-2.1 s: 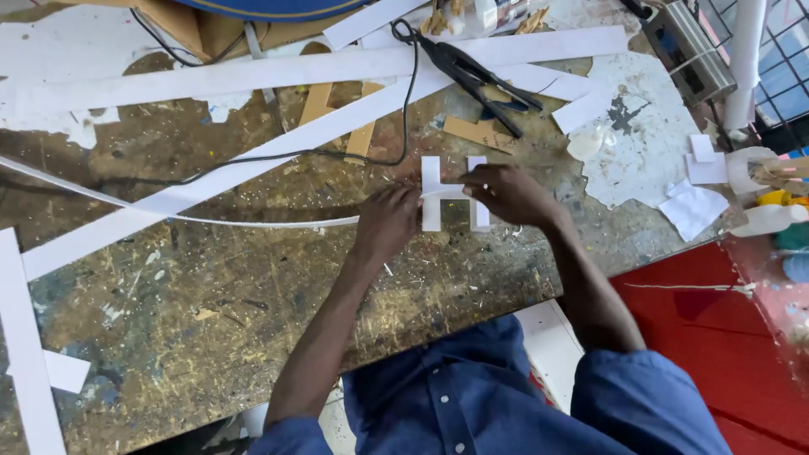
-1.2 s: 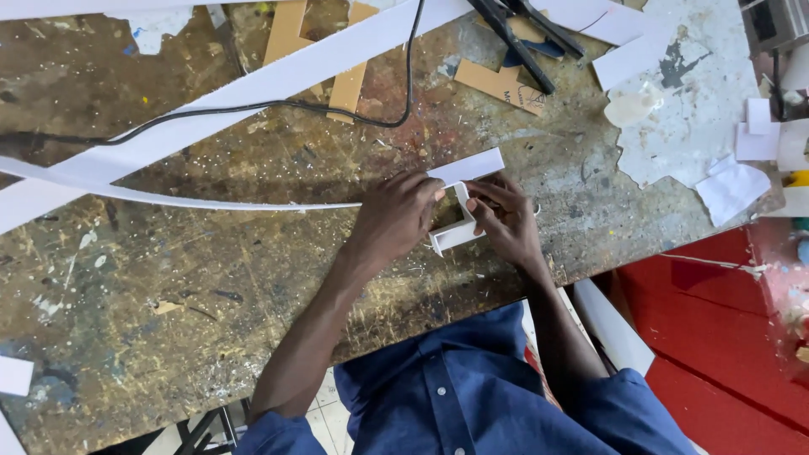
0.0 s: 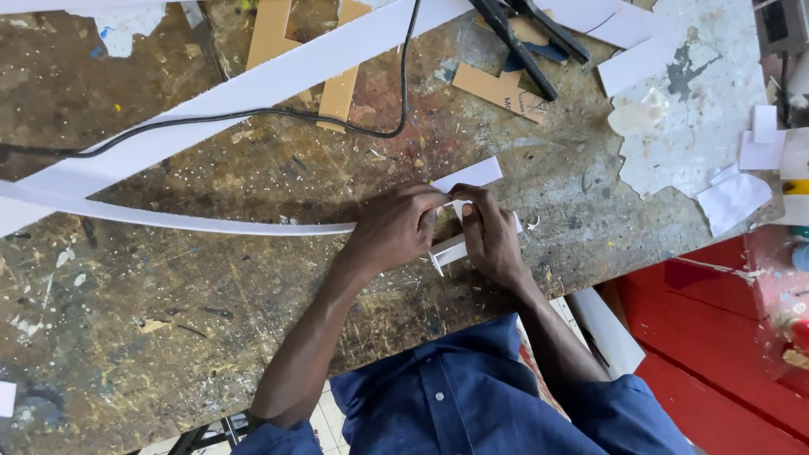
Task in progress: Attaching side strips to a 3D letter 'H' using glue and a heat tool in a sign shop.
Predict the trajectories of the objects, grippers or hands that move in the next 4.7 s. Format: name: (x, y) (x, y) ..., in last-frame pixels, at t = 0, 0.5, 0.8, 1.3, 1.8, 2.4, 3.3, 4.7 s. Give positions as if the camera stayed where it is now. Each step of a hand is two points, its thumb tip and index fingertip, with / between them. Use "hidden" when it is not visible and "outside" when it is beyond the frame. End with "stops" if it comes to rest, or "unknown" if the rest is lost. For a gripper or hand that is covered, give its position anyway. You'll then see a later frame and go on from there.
white 3D letter H: (468, 211) (465, 214) (465, 216) (465, 217) (469, 221) (478, 226) (483, 230) (478, 205)
long curved white side strip: (221, 226) (219, 238) (216, 239) (219, 240) (229, 242) (251, 250) (268, 260) (276, 201)
small white glue bottle: (635, 118) (635, 118) (635, 118) (635, 118) (635, 118) (635, 118) (635, 118) (511, 167)
left hand: (432, 216)/(435, 224) (431, 211)/(444, 212) (432, 211)/(446, 211) (432, 211)/(445, 212) (430, 218)/(443, 215) (437, 220)/(453, 214) (443, 222)/(450, 217) (430, 227)/(450, 201)
right hand: (473, 208)/(456, 198) (472, 210)/(457, 202) (472, 208)/(457, 200) (470, 210)/(454, 199) (647, 160)/(638, 160) (563, 168)/(564, 157) (739, 200)/(765, 191) (502, 161)/(499, 150)

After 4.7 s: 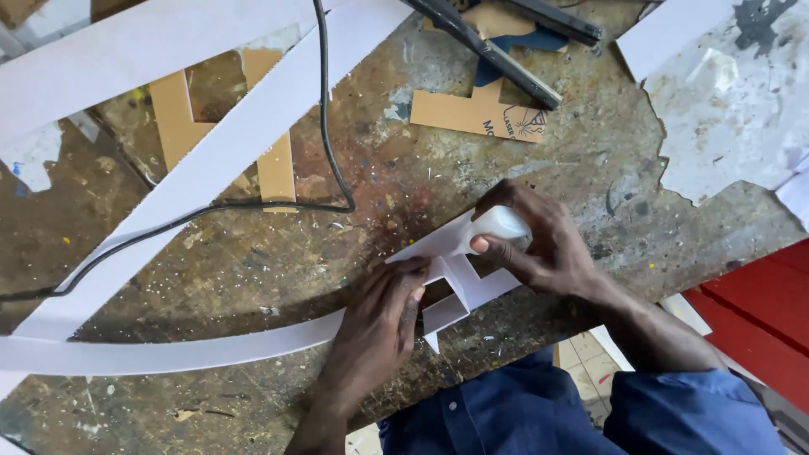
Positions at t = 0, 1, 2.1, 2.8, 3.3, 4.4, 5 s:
white 3D letter H: (463, 273) (463, 274) (463, 276) (461, 284) (466, 294) (459, 297) (458, 312)
long curved white side strip: (221, 351) (235, 345) (228, 345) (185, 392) (177, 415) (165, 409) (137, 418)
small white glue bottle: (496, 227) (491, 232) (481, 221) (544, 175) (596, 178) (586, 177) (586, 177)
left hand: (410, 309)/(428, 277) (402, 318)/(432, 274) (411, 315)/(424, 289) (413, 305)/(421, 294) (419, 295)/(421, 293) (379, 305)/(386, 289) (359, 304)/(374, 280)
right hand: (476, 241)/(474, 214) (472, 247)/(472, 229) (463, 234)/(466, 213) (522, 200)/(553, 159) (577, 195)/(632, 157) (433, 284)/(435, 280) (435, 301)/(434, 296)

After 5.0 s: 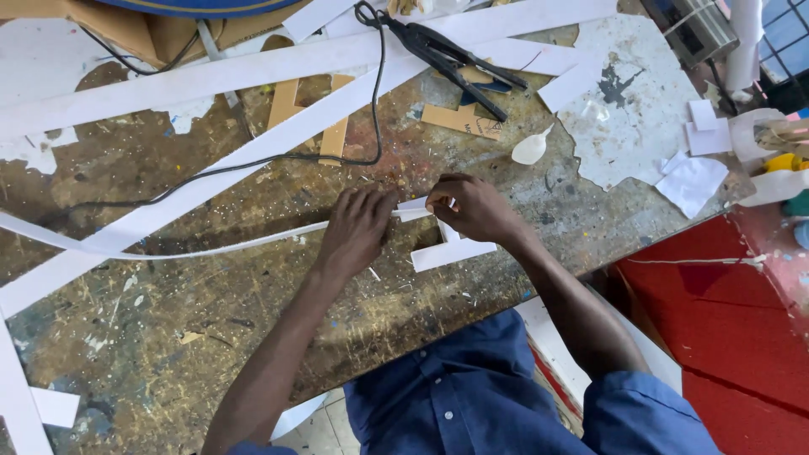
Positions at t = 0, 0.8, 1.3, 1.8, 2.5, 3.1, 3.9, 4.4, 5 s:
long curved white side strip: (209, 250) (213, 237) (218, 233) (238, 227) (252, 224) (276, 203) (271, 205) (272, 204) (240, 216)
small white glue bottle: (531, 148) (531, 148) (531, 148) (531, 148) (442, 155) (435, 168) (428, 177) (436, 160) (520, 133)
left hand: (376, 230)/(393, 199) (400, 218)/(402, 217) (399, 218)/(403, 218) (403, 214)/(400, 219) (406, 228)/(401, 230) (410, 225)/(404, 228) (410, 225)/(403, 228) (410, 223)/(403, 226) (406, 217)/(402, 221)
right hand: (434, 205)/(433, 207) (431, 209)/(430, 207) (433, 210)/(432, 209) (528, 157)/(535, 161) (431, 166)/(433, 145) (424, 173)/(424, 160) (421, 182)/(423, 170) (426, 168)/(429, 157) (498, 144)/(516, 115)

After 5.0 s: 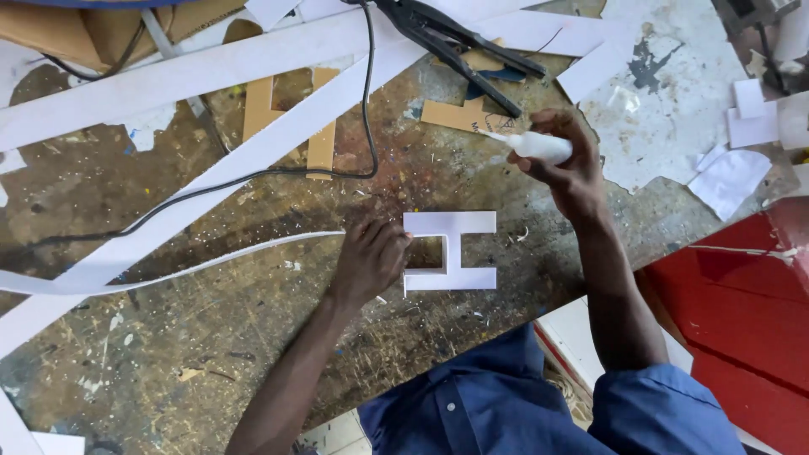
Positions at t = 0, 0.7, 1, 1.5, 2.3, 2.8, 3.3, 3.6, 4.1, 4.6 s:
white 3D letter H: (453, 250) (452, 255) (452, 259) (454, 252) (462, 239) (457, 239) (456, 246) (453, 241) (462, 221) (463, 215)
long curved white side strip: (221, 259) (208, 273) (206, 275) (214, 267) (173, 287) (181, 284) (189, 287) (196, 274) (238, 261) (256, 246)
small white glue bottle: (538, 147) (608, 133) stops
black corded flat-iron heat tool: (445, 35) (445, 35) (445, 35) (445, 35) (449, 31) (457, 146) (481, 161) (475, 230) (474, 193) (468, 161)
left hand: (408, 240)/(404, 245) (408, 239)/(404, 246) (406, 241)/(404, 245) (409, 239)/(406, 246) (421, 237)/(418, 231) (411, 239)/(414, 231) (397, 237)/(408, 235) (397, 235)/(398, 225) (409, 221)/(409, 215) (416, 217)/(417, 216)
right hand: (513, 162)/(533, 122) (580, 180)/(575, 181) (436, 234)/(433, 224) (436, 275)/(435, 235) (415, 51)/outside (437, 176)/(433, 126) (450, 197)/(445, 163) (447, 253)/(452, 185) (443, 236)/(450, 169) (458, 224)/(471, 151)

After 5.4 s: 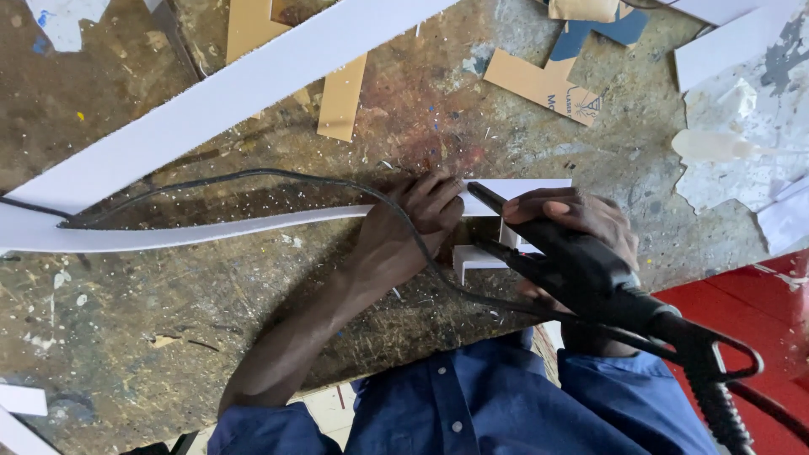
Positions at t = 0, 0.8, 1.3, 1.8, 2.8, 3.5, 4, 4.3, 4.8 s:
white 3D letter H: (509, 231) (508, 231) (508, 232) (506, 233) (510, 217) (508, 216) (501, 213) stops
long curved white side strip: (240, 227) (241, 228) (241, 228) (238, 227) (242, 229) (242, 228) (232, 224) (222, 223) (229, 225)
black corded flat-iron heat tool: (579, 268) (577, 271) (577, 271) (571, 273) (541, 250) (531, 258) (513, 278) stops
left hand: (443, 215)/(453, 212) (431, 228)/(451, 220) (424, 236)/(445, 224) (435, 226)/(447, 216) (401, 206)/(414, 171) (450, 233)/(459, 205) (437, 212)/(451, 207) (452, 213)/(459, 175) (449, 218)/(475, 180)
right hand: (517, 281)/(548, 204) (512, 284)/(542, 209) (508, 283)/(541, 206) (512, 290)/(539, 216) (503, 286)/(538, 203) (497, 291)/(529, 213) (480, 301)/(516, 224) (476, 297)/(514, 225) (475, 296)/(511, 222)

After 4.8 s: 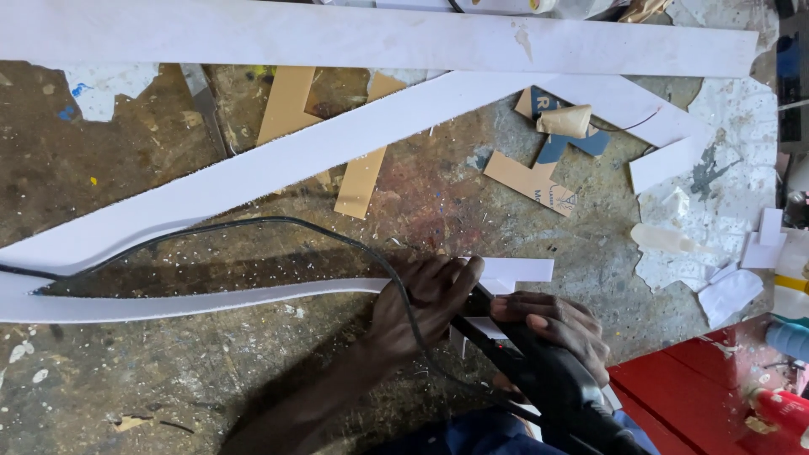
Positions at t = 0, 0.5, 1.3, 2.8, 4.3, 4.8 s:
white 3D letter H: (498, 292) (498, 291) (495, 293) (511, 328) (510, 316) (513, 329)
long curved white side strip: (238, 297) (236, 296) (234, 299) (156, 349) (158, 333) (157, 351)
black corded flat-iron heat tool: (547, 375) (539, 376) (538, 378) (517, 340) (511, 316) (514, 324)
left hand: (449, 294)/(479, 264) (468, 299)/(477, 263) (456, 298)/(475, 267) (447, 274)/(423, 292) (457, 253)/(438, 266) (461, 275)/(441, 285)
right hand: (498, 380)/(534, 315) (498, 390)/(531, 323) (496, 383)/(529, 318) (535, 378)/(506, 307) (489, 335)/(515, 285) (495, 345)/(512, 297)

